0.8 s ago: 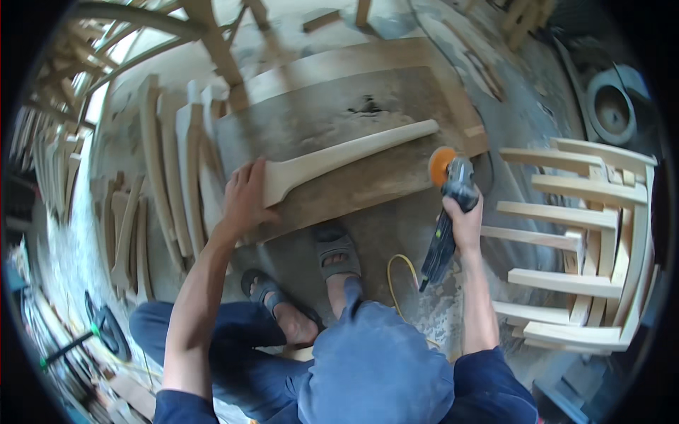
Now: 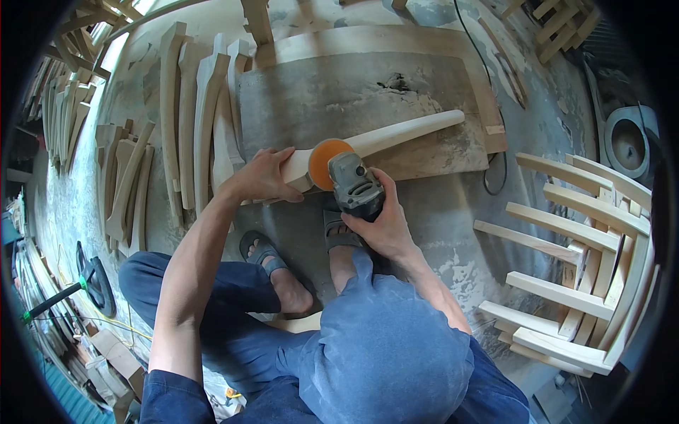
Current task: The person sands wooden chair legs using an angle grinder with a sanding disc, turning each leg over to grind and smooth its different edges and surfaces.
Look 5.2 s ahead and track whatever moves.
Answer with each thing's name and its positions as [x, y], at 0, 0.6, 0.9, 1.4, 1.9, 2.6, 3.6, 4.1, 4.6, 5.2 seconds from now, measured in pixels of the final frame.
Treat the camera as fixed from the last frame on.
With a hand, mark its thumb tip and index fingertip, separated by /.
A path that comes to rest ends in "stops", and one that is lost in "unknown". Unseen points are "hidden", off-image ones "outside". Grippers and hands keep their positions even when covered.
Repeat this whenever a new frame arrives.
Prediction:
curved wooden chair leg: [363, 145] [365, 144] [370, 143] [377, 145] [368, 150] [373, 140] [362, 130] [366, 132] [373, 125] [370, 125]
angle grinder with orange sanding disc: [359, 195] [366, 195] [368, 190] [365, 194] [419, 182] [430, 172] [427, 168] [354, 173] [373, 173] [360, 175]
left hand: [299, 200]/[294, 155] [300, 202]/[293, 154] [299, 203]/[290, 151] [298, 207]/[289, 152] [296, 208]/[288, 153] [288, 192]/[295, 153] [288, 166]/[288, 151] [292, 170]/[292, 156] [290, 166]/[291, 150] [286, 163]/[288, 148]
right hand: [346, 217]/[375, 168] [352, 213]/[382, 168] [354, 210]/[384, 165] [361, 214]/[388, 170] [410, 190]/[439, 160] [418, 178]/[445, 148] [407, 164]/[435, 142] [340, 191]/[372, 147] [356, 187]/[392, 151] [344, 190]/[381, 151]

